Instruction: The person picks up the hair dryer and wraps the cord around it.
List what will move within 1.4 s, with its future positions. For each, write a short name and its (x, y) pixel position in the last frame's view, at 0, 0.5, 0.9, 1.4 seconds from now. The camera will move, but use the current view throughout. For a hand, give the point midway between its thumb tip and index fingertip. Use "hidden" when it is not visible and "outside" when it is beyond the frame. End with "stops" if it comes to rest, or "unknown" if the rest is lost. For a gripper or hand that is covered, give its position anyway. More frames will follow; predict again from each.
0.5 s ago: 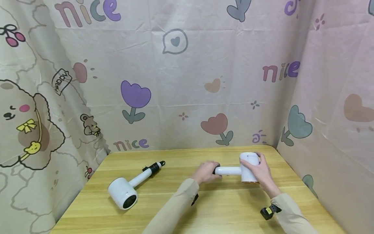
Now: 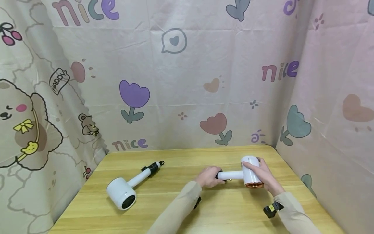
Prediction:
right hand: (248, 161) (251, 168) stops

